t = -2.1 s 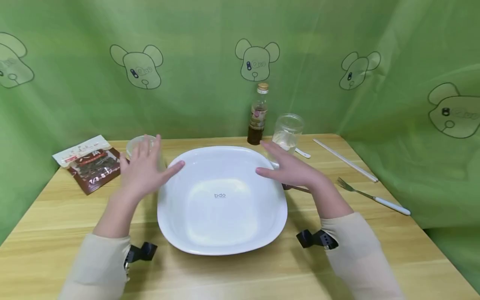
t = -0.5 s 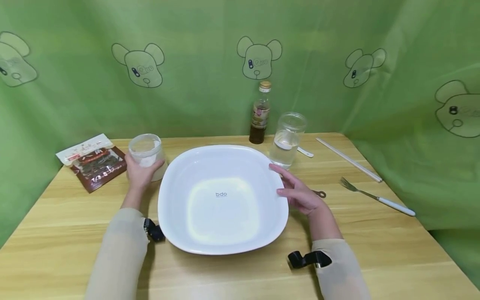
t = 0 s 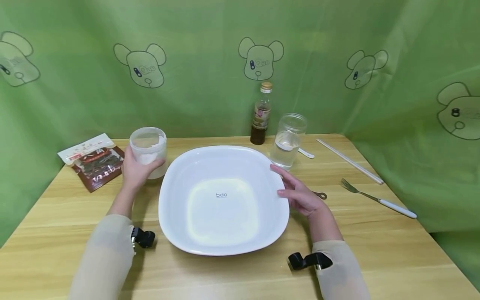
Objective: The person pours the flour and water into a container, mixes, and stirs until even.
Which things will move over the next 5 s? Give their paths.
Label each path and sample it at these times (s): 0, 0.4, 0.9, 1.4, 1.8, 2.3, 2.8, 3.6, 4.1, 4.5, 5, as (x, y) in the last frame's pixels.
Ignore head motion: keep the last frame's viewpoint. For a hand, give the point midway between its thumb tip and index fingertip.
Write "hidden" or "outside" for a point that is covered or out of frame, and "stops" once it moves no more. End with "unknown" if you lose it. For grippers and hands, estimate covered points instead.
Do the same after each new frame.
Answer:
clear plastic jar of flour: (149, 152) (151, 149) (164, 143) (170, 145) (176, 146) (183, 148) (189, 148) (191, 151) (192, 152) (195, 152) (196, 152)
left hand: (162, 150) (163, 146) (177, 148) (180, 148) (186, 147) (195, 147) (201, 148) (204, 152) (206, 153) stops

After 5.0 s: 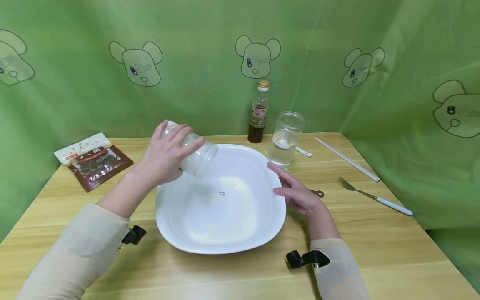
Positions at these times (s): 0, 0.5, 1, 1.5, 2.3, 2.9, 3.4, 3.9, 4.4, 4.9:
clear plastic jar of flour: (191, 151) (192, 151) (194, 151) (195, 150) (195, 151) (196, 154) (196, 150) (181, 136) (148, 130) (148, 140)
left hand: (205, 152) (206, 153) (207, 153) (208, 153) (209, 153) (210, 155) (207, 149) (193, 136) (161, 126) (160, 137)

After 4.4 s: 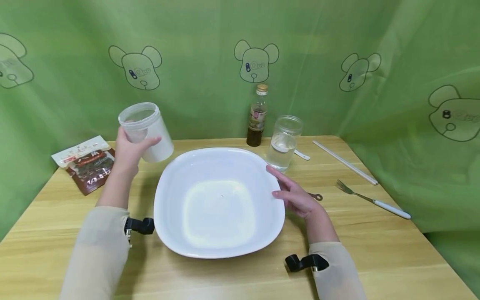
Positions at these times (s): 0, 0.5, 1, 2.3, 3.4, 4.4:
clear plastic jar of flour: (147, 133) (146, 143) (153, 150) (155, 154) stops
left hand: (160, 129) (159, 140) (166, 145) (161, 153) (180, 185) (179, 186)

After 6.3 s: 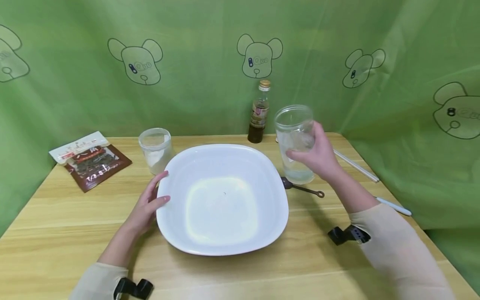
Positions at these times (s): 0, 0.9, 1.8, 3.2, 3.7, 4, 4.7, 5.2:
tall clear jar of water: (295, 145) (291, 156) (289, 168) (292, 169) (290, 168) (290, 168) stops
right hand: (306, 138) (299, 151) (294, 163) (296, 164) (294, 164) (293, 163) stops

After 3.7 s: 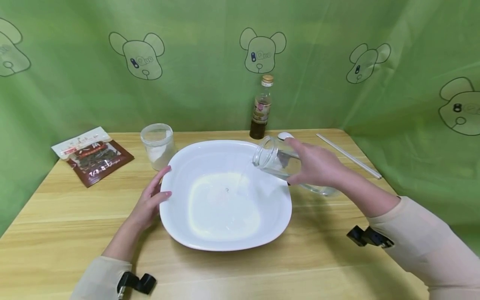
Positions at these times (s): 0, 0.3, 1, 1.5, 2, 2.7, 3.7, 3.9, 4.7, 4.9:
tall clear jar of water: (293, 165) (293, 164) (291, 163) (290, 162) (290, 162) (293, 162) (293, 161) (292, 161) (294, 146) (301, 136)
right hand: (297, 160) (296, 159) (293, 158) (293, 158) (293, 158) (294, 157) (294, 156) (294, 156) (301, 140) (308, 131)

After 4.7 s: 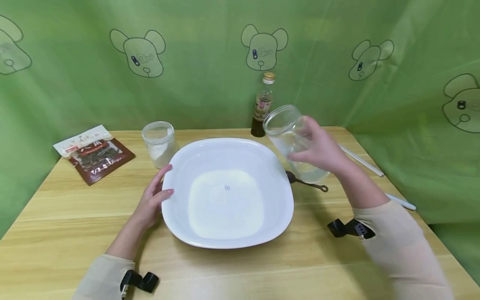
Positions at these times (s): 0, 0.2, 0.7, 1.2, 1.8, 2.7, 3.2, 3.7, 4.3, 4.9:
tall clear jar of water: (296, 144) (303, 134) (304, 129) (299, 134) stops
right hand: (303, 138) (310, 129) (315, 121) (311, 126) (313, 133) (332, 168) (326, 182) (326, 186) (329, 186) (329, 183)

